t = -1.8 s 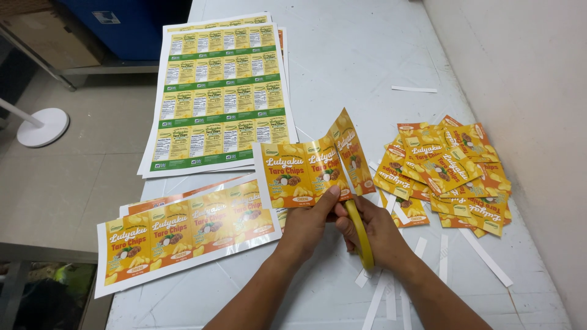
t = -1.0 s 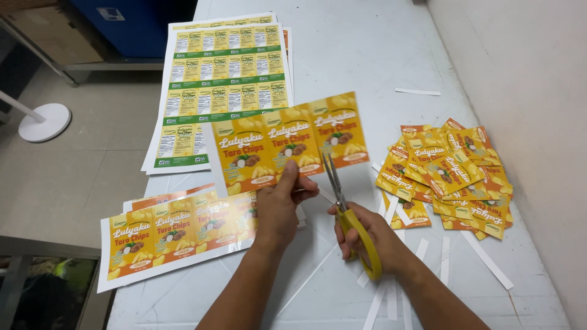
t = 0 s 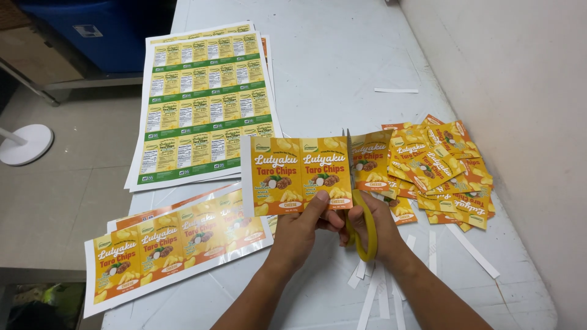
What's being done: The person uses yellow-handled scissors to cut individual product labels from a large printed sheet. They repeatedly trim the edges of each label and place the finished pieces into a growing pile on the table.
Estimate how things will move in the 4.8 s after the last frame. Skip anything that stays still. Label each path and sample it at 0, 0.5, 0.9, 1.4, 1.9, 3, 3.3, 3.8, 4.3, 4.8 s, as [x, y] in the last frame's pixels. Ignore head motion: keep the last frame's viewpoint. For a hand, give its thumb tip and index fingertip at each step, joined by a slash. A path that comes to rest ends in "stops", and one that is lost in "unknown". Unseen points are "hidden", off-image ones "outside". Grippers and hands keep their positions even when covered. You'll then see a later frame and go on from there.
yellow-handled scissors: [358, 202] [357, 202] [357, 200] [356, 199] [354, 199] [365, 191] [366, 189] [365, 191] [359, 202] [360, 203]
strip of taro chips labels with white margin: [314, 174] [313, 175] [314, 175] [314, 174] [299, 176] [313, 169] [316, 167] [314, 165] [309, 165] [308, 165]
single taro chips label: [371, 162] [372, 162] [372, 161] [371, 161] [366, 160] [405, 110] stops
left hand: [329, 192]/[339, 213] [328, 194]/[344, 223] [328, 192]/[344, 221] [328, 191]/[344, 219] [325, 192]/[338, 217] [323, 189]/[323, 205] [320, 188]/[317, 200] [316, 184]/[315, 195] stops
right hand: [353, 206]/[340, 216] [349, 211]/[340, 213] [347, 208]/[341, 209] [347, 209]/[343, 210] [340, 204]/[343, 212] [335, 207]/[346, 200] [336, 204]/[347, 199] [336, 203]/[347, 202] [351, 198]/[343, 217] [354, 200]/[340, 219]

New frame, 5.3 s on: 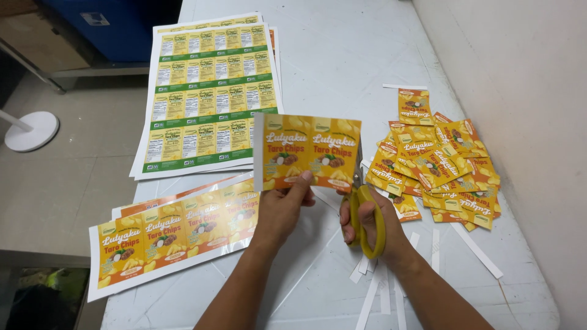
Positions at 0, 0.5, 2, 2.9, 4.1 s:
yellow-handled scissors: [362, 200] [336, 217] [331, 218] [338, 212] [338, 214]
strip of taro chips labels with white margin: [307, 153] [260, 138] [295, 143] [306, 138] [309, 140]
left hand: [307, 173]/[309, 194] [275, 159]/[279, 160] [290, 165]/[308, 166] [295, 167]/[298, 159] [299, 164]/[300, 167]
right hand: [368, 198]/[339, 216] [346, 229]/[314, 212] [329, 228]/[312, 217] [335, 219]/[318, 208] [334, 220]/[316, 216]

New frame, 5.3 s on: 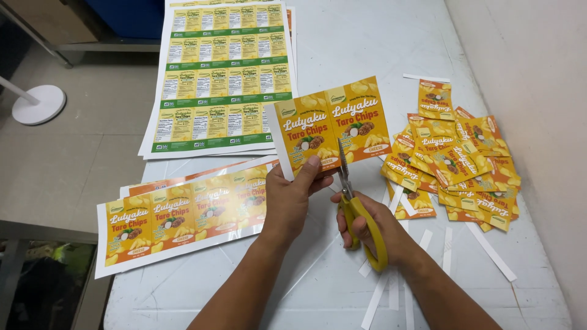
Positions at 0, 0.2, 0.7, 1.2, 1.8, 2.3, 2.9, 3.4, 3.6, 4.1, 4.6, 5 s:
right hand: [357, 220]/[331, 206] [355, 220]/[330, 205] [358, 220]/[331, 205] [357, 218]/[332, 207] [353, 217]/[332, 206] [351, 219]/[332, 209] [347, 220]/[333, 203] [347, 217]/[334, 203] [346, 217]/[335, 203] [341, 214]/[335, 200] stops

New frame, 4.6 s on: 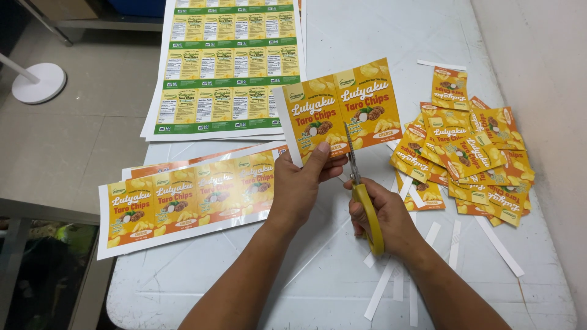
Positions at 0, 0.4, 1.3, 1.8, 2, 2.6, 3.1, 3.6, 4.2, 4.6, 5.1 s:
left hand: [327, 139]/[324, 146] [328, 139]/[323, 148] [327, 139]/[324, 147] [333, 148]/[334, 153] [332, 147]/[334, 153] [329, 140]/[322, 149] [327, 140]/[325, 146] [327, 140]/[325, 146] [327, 141]/[324, 145] [330, 145]/[326, 144] [325, 146]/[326, 139]
right hand: [348, 205]/[344, 189] [347, 206]/[344, 190] [346, 207]/[346, 190] [348, 207]/[347, 191] [348, 205]/[347, 190] [349, 205]/[344, 190] [349, 205]/[343, 188] [349, 206]/[342, 190] [354, 209]/[340, 198] [354, 208]/[342, 191] [361, 208]/[343, 187]

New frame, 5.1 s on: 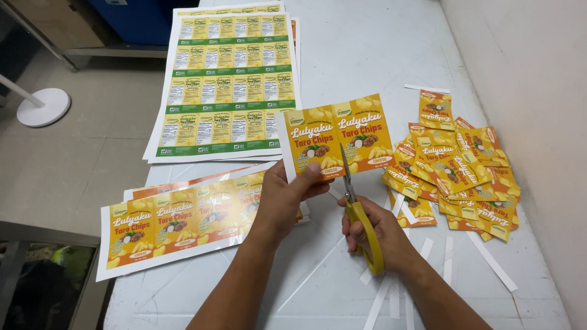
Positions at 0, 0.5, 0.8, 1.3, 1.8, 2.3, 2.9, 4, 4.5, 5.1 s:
right hand: [354, 224]/[337, 204] [357, 223]/[338, 205] [355, 222]/[337, 206] [354, 222]/[336, 205] [352, 221]/[337, 206] [347, 220]/[337, 206] [346, 220]/[338, 206] [347, 216]/[339, 207] [347, 217]/[338, 207] [341, 220]/[339, 206]

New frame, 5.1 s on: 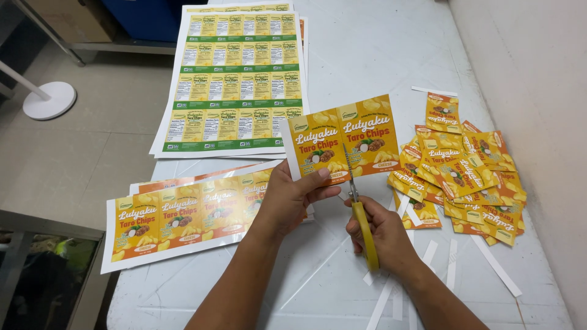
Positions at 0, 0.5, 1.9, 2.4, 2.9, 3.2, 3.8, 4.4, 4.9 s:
strip of taro chips labels with white margin: [339, 141] [339, 142] [334, 144] [334, 145] [333, 147] [331, 148] stops
left hand: [329, 172]/[326, 157] [330, 174]/[332, 159] [330, 167]/[314, 165] [328, 164]/[314, 162] [327, 157]/[311, 159] [317, 155]/[311, 157] [314, 154]/[308, 153] stops
right hand: [347, 220]/[344, 207] [346, 221]/[345, 206] [341, 227]/[347, 208] [342, 225]/[343, 208] [343, 226]/[343, 207] [342, 226]/[343, 207] [342, 228]/[342, 207] stops

